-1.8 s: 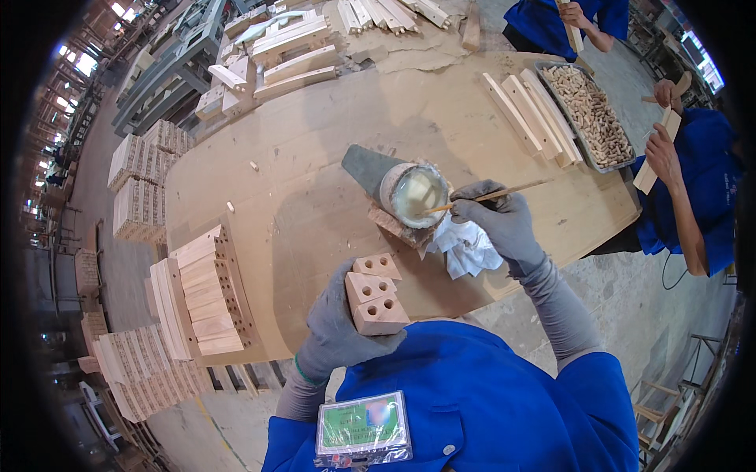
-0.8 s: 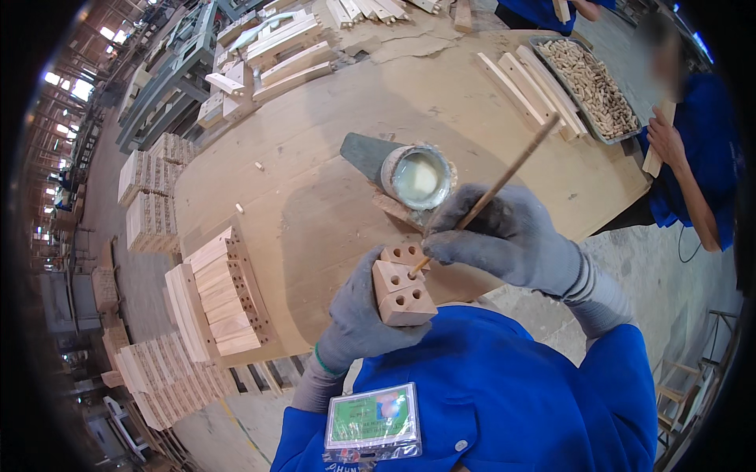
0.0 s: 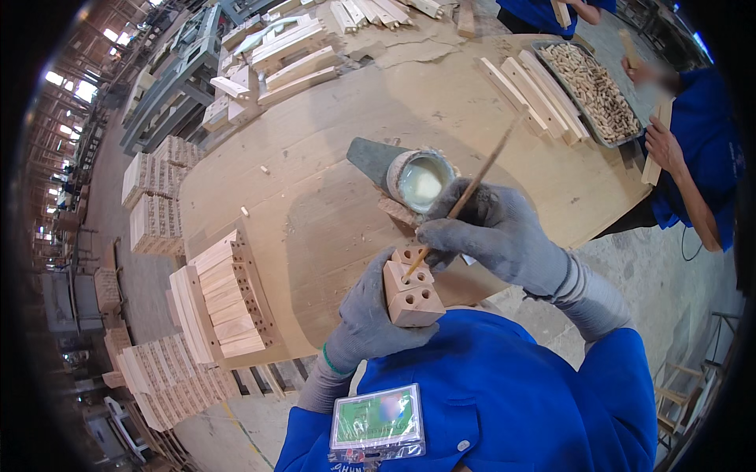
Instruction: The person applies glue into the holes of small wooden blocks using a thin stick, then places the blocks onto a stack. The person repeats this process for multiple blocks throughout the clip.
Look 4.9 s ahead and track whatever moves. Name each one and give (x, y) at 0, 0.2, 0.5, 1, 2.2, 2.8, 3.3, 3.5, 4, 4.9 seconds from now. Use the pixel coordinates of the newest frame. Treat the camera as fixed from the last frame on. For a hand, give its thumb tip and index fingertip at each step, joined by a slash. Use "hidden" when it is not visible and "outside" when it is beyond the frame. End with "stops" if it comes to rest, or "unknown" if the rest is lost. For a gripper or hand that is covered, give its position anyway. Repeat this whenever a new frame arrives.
thin wooden glue stick: (465, 196) (474, 191) (462, 182) (490, 177) (472, 187) (460, 183) (446, 182) (450, 177) (453, 151) (414, 169)
bundle of three drilled wooden blocks: (411, 288) (411, 286) (411, 284) (394, 276) (404, 275) (402, 274) (403, 276) (395, 274) (333, 264) (372, 171)
left hand: (433, 327)/(395, 250) (433, 325)/(396, 249) (433, 322)/(399, 246) (422, 311)/(383, 247) (428, 313)/(392, 243) (426, 309)/(390, 244) (427, 311)/(393, 246) (422, 305)/(387, 241) (371, 275)/(322, 241) (345, 134)/(342, 98)
right hand: (435, 232)/(433, 216) (433, 242)/(430, 223) (431, 239)/(426, 222) (470, 188)/(468, 181) (430, 241)/(431, 230) (424, 222)/(425, 207) (408, 246)/(412, 236) (405, 238)/(404, 226) (428, 146)/(391, 132) (367, 189)/(373, 108)

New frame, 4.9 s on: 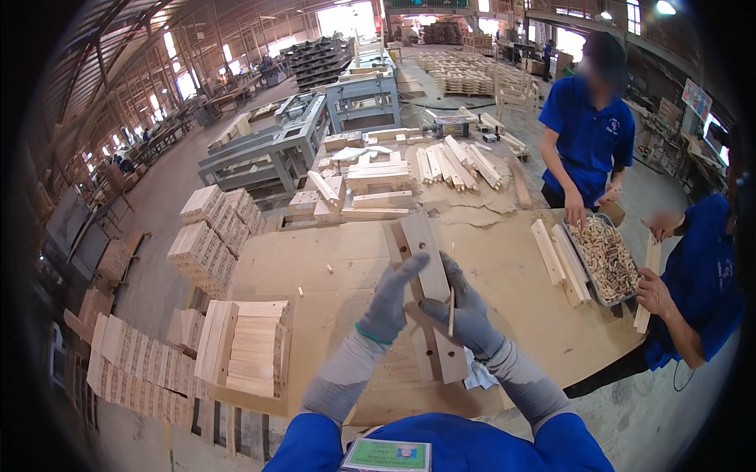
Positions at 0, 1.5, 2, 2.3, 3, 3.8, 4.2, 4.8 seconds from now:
thin wooden glue stick: (451, 301) (478, 284) (487, 282) (504, 286) (508, 336) (498, 316) (487, 331) (495, 309)
bundle of three drilled wooden blocks: (428, 295) (403, 367) (405, 368) (401, 364) (380, 369) (394, 379) (403, 379) (414, 385)
left hand: (423, 269)/(425, 247) (413, 406)/(405, 344) (413, 407)/(406, 346) (409, 402)/(403, 343) (390, 409)/(384, 354) (399, 416)/(398, 358) (403, 414)/(404, 357) (410, 423)/(413, 361)
right hand: (422, 304)/(437, 258) (457, 301)/(463, 293) (459, 310)/(460, 305) (481, 300)/(480, 298) (483, 334)/(484, 331) (478, 323)/(479, 322) (494, 323)/(492, 324) (463, 331)/(461, 325)

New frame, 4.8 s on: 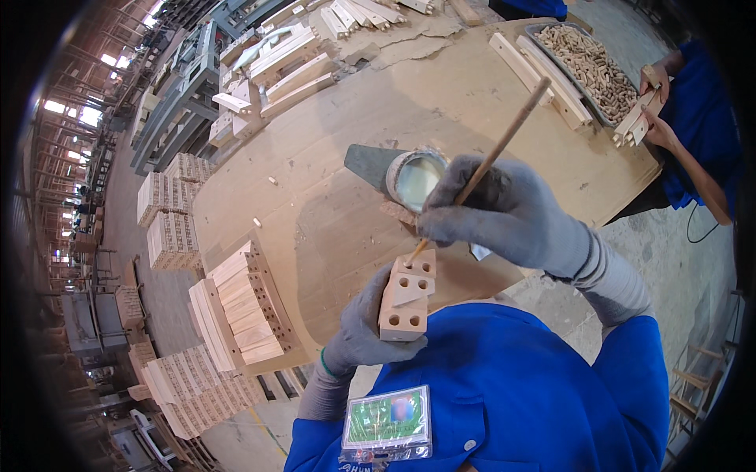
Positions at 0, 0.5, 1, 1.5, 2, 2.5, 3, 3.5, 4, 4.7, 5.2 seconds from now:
thin wooden glue stick: (480, 172) (485, 170) (471, 171) (477, 175) (489, 157) (481, 207) (489, 175) (472, 174) (492, 154) (478, 205) (465, 196)
bundle of three drilled wooden blocks: (408, 295) (406, 293) (410, 289) (409, 288) (389, 284) (379, 284) (395, 287) (399, 288) (385, 285) (390, 282) (397, 282)
left hand: (421, 345)/(395, 263) (423, 341)/(397, 259) (425, 335)/(402, 256) (423, 335)/(399, 255) (411, 330)/(379, 258) (404, 327)/(369, 260) (414, 332)/(386, 258) (417, 333)/(390, 257) (409, 331)/(376, 259) (410, 325)/(382, 256) (417, 325)/(388, 250)
right hand: (434, 229)/(431, 214) (448, 208)/(452, 196) (435, 234)/(426, 210) (442, 224)/(440, 209) (474, 170)/(470, 163) (466, 213)/(469, 206) (456, 205)/(458, 197) (430, 233)/(436, 224) (473, 171)/(474, 170) (484, 195)/(485, 191) (427, 270)/(422, 249)

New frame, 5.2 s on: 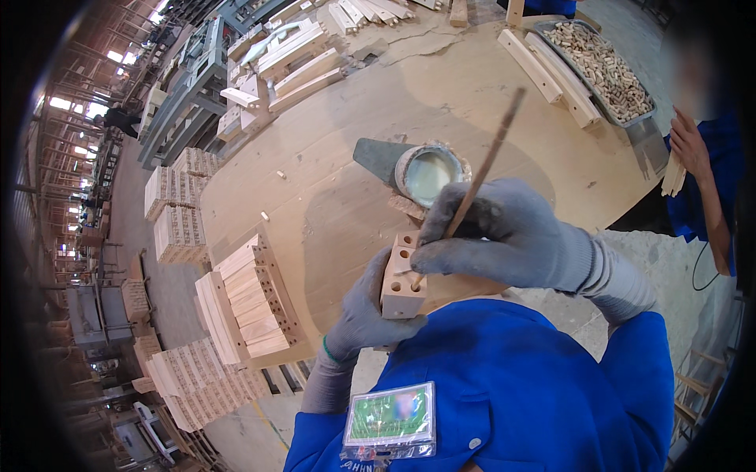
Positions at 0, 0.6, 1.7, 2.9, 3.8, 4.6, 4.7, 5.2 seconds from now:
thin wooden glue stick: (472, 190) (465, 174) (426, 178) (443, 177) (673, 180) (639, 172) (625, 165) (384, 258)
bundle of three drilled wooden blocks: (404, 277) (404, 274) (406, 283) (403, 281) (526, 166) (529, 97) stops
left hand: (423, 320)/(395, 245) (422, 318)/(396, 244) (423, 319)/(402, 249) (422, 320)/(394, 243) (523, 136)/(518, 123) (543, 156)/(535, 138) (530, 213)/(522, 187) (272, 313)/(223, 314)
right hand: (434, 264)/(429, 244) (428, 226)/(432, 226) (401, 253)/(410, 232) (416, 247)/(407, 231) (679, 186)/(686, 177) (637, 168)/(636, 163) (622, 160)/(620, 156) (380, 263)/(372, 257)

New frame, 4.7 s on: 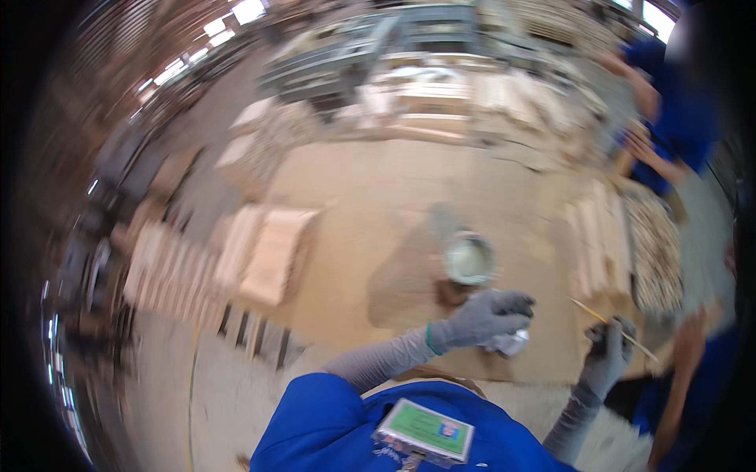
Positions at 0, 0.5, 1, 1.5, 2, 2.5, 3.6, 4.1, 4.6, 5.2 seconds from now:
thin wooden glue stick: (614, 329) (406, 284) (369, 285) (336, 283) (330, 279) (349, 278) (422, 318) (485, 288) (538, 271) (526, 288)
bundle of two drilled wooden blocks: (242, 248) (242, 248) (256, 243) (258, 238) (266, 247) (274, 257) (420, 321) (409, 310) (404, 316) (423, 318)
single drilled wooden block: hidden (223, 251) (237, 245) (240, 234) (245, 245) stops
left hand: (521, 325)/(528, 305) (288, 272)/(250, 244) (271, 244)/(246, 224) (270, 248)/(245, 222) (279, 259)/(264, 227) (294, 253)/(277, 239) (434, 333)/(422, 304) (434, 313)/(429, 305) (423, 336)/(403, 299) (436, 341)/(422, 303)
right hand: (614, 325)/(614, 320) (400, 286)/(398, 278) (365, 285)/(364, 274) (321, 283)/(323, 272) (315, 279)/(316, 269) (336, 277)/(337, 268) (403, 330)/(400, 313) (476, 297)/(469, 274) (520, 274)/(521, 265) (509, 282)/(511, 278)

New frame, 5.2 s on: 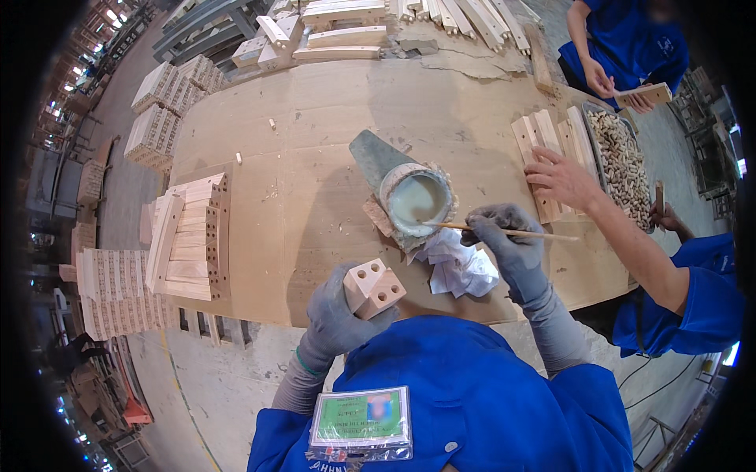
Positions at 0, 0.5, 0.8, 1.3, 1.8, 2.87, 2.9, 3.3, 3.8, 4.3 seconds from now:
thin wooden glue stick: (499, 231) (504, 221) (507, 230) (516, 197) (497, 243) (519, 219) (525, 222) (507, 234) (520, 215) (496, 221)
bundle of two drilled wooden blocks: (373, 289) (397, 297) (402, 301) (393, 298) (390, 295) (405, 299) (403, 298) (401, 296) (392, 293) (391, 289)
left hand: (396, 311)/(368, 268) (415, 321)/(392, 275) (417, 326)/(398, 278) (413, 325)/(392, 278) (413, 319)/(387, 279) (420, 325)/(397, 277) (419, 324)/(394, 276) (421, 321)/(397, 276) (412, 317)/(388, 274) (413, 315)/(388, 269)
right hand: (476, 226)/(477, 219) (474, 232)/(470, 222) (465, 250)/(461, 244) (484, 212)/(479, 205) (468, 235)/(470, 231) (486, 244)/(477, 237) (495, 243)/(482, 236) (477, 263)/(466, 247) (492, 236)/(476, 227) (472, 249)/(467, 230)

